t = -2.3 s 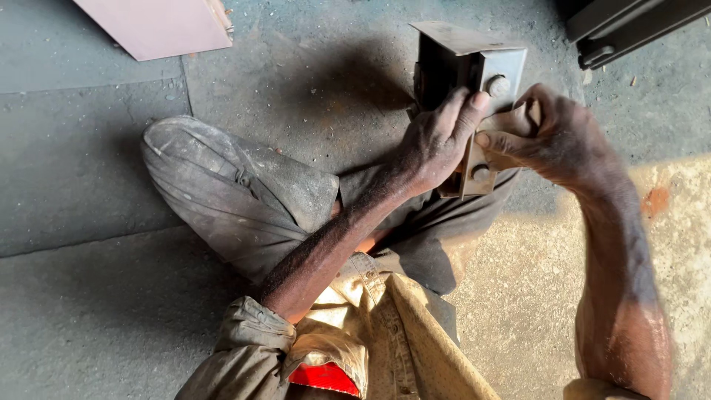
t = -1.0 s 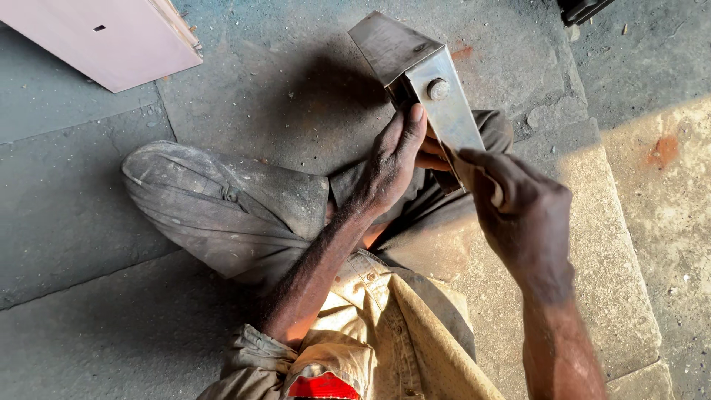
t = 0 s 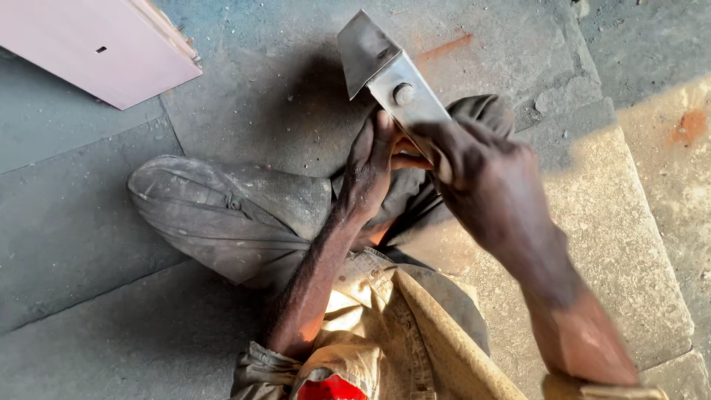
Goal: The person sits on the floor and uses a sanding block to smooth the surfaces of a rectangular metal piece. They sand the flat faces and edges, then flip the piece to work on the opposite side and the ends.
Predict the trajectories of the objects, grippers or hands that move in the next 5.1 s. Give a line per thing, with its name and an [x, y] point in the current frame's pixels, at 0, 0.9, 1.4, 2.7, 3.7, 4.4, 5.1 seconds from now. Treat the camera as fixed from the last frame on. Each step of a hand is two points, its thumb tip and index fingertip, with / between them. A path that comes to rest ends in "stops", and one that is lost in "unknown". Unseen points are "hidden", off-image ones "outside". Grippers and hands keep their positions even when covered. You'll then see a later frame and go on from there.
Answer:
rectangular metal piece with two bolts: [398, 87] [403, 102] [387, 104] [403, 90] [411, 73] [409, 71] [365, 102]
brown folded sandpaper pad: [435, 158] [437, 190] [462, 214] [527, 128] [495, 92] [456, 139] [500, 102]
left hand: [382, 115]/[412, 109] [387, 140]/[412, 134] [356, 120]/[386, 113] [385, 92]/[400, 99] [408, 98]/[426, 98] [433, 131]/[449, 112] [335, 119]/[360, 109]
right hand: [442, 162]/[441, 135] [439, 181]/[429, 155] [461, 203]/[450, 192] [479, 120]/[531, 94] [489, 82]/[520, 71] [438, 143]/[451, 122] [488, 102]/[500, 90]

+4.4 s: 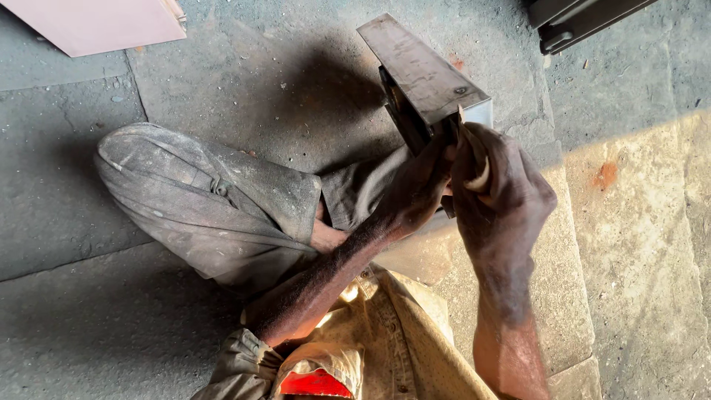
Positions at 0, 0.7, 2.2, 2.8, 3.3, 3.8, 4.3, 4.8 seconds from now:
rectangular metal piece with two bolts: [433, 89] [386, 110] [317, 71] [321, 72] [310, 71] [312, 80] [299, 104] [298, 108]
brown folded sandpaper pad: [475, 161] [521, 135] [232, 113] hidden hidden [290, 180] hidden hidden
left hand: [450, 150]/[458, 134] [355, 121]/[376, 115] [218, 97]/[246, 93] [227, 93]/[257, 86] [224, 92]/[250, 90] [207, 99]/[237, 98] [182, 112]/[209, 116] [180, 122]/[202, 127]
right hand: [457, 162]/[474, 145] [512, 133]/[521, 125] [215, 125]/[213, 63] [236, 132]/[215, 69] [270, 166]/[236, 111] [289, 181]/[268, 131] [344, 102]/[344, 68] [334, 73]/[349, 36]

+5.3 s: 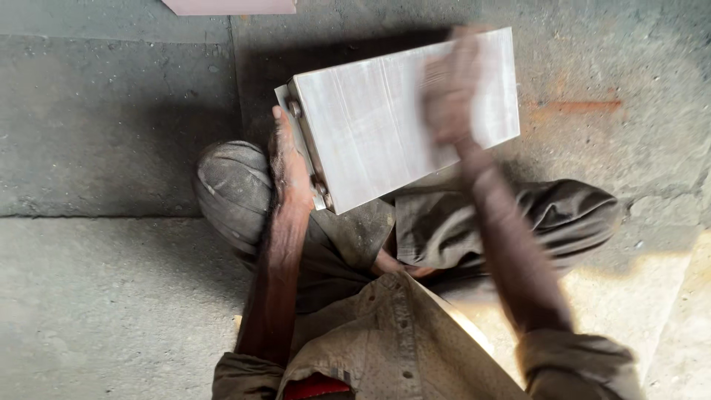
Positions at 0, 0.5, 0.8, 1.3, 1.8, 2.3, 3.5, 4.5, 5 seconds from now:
brown folded sandpaper pad: hidden hidden hidden hidden hidden hidden hidden [318, 129] [315, 152]
left hand: [273, 115]/[295, 109] [273, 114]/[300, 109] [275, 114]/[294, 112] [277, 119]/[294, 108] [276, 115]/[287, 109] [272, 113]/[292, 102] [268, 137]/[280, 98] [263, 115]/[294, 81] [292, 120]/[308, 101]
right hand: [418, 79]/[456, 44] [362, 86]/[390, 38] [460, 30]/outside [443, 47]/[477, 7] [420, 100]/[445, 58] [375, 175]/[390, 135] [357, 161]/[365, 97] [355, 126]/[368, 67] [419, 147]/[435, 107]

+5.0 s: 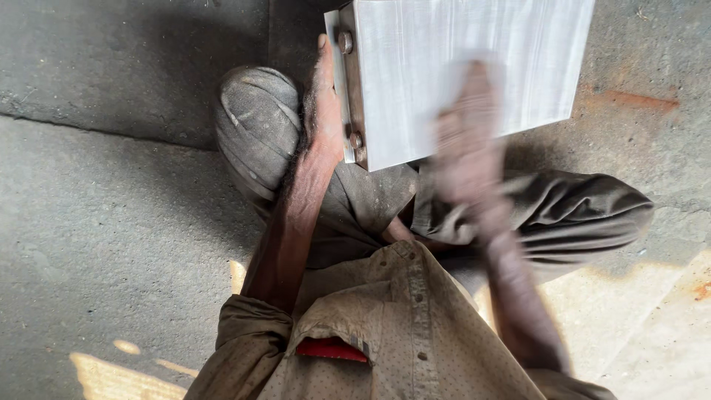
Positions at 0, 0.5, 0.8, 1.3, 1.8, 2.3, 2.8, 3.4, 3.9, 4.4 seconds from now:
rectangular metal piece with two bolts: [458, 72] [440, 80] [442, 80] [443, 84] [445, 84] [454, 82] [440, 80] [443, 79] [444, 83] [454, 84]
brown folded sandpaper pad: [345, 98] [338, 124] [334, 140] hidden hidden hidden hidden hidden [303, 96] [313, 86]
left hand: [324, 57]/[340, 39] [307, 50]/[319, 43] [302, 56]/[320, 49] [301, 64]/[320, 60] [308, 57]/[329, 48] [324, 63]/[319, 52] [304, 49]/[310, 40] [302, 52]/[312, 48] [298, 59]/[316, 57] [308, 65]/[327, 68]
right hand: [457, 113]/[485, 70] [504, 86]/[533, 50] [401, 111]/[411, 63] [431, 40]/outside [480, 27]/outside [503, 41]/outside [519, 90]/[561, 50] [409, 93]/[441, 46] [357, 92]/[378, 46] [351, 71]/[373, 10]

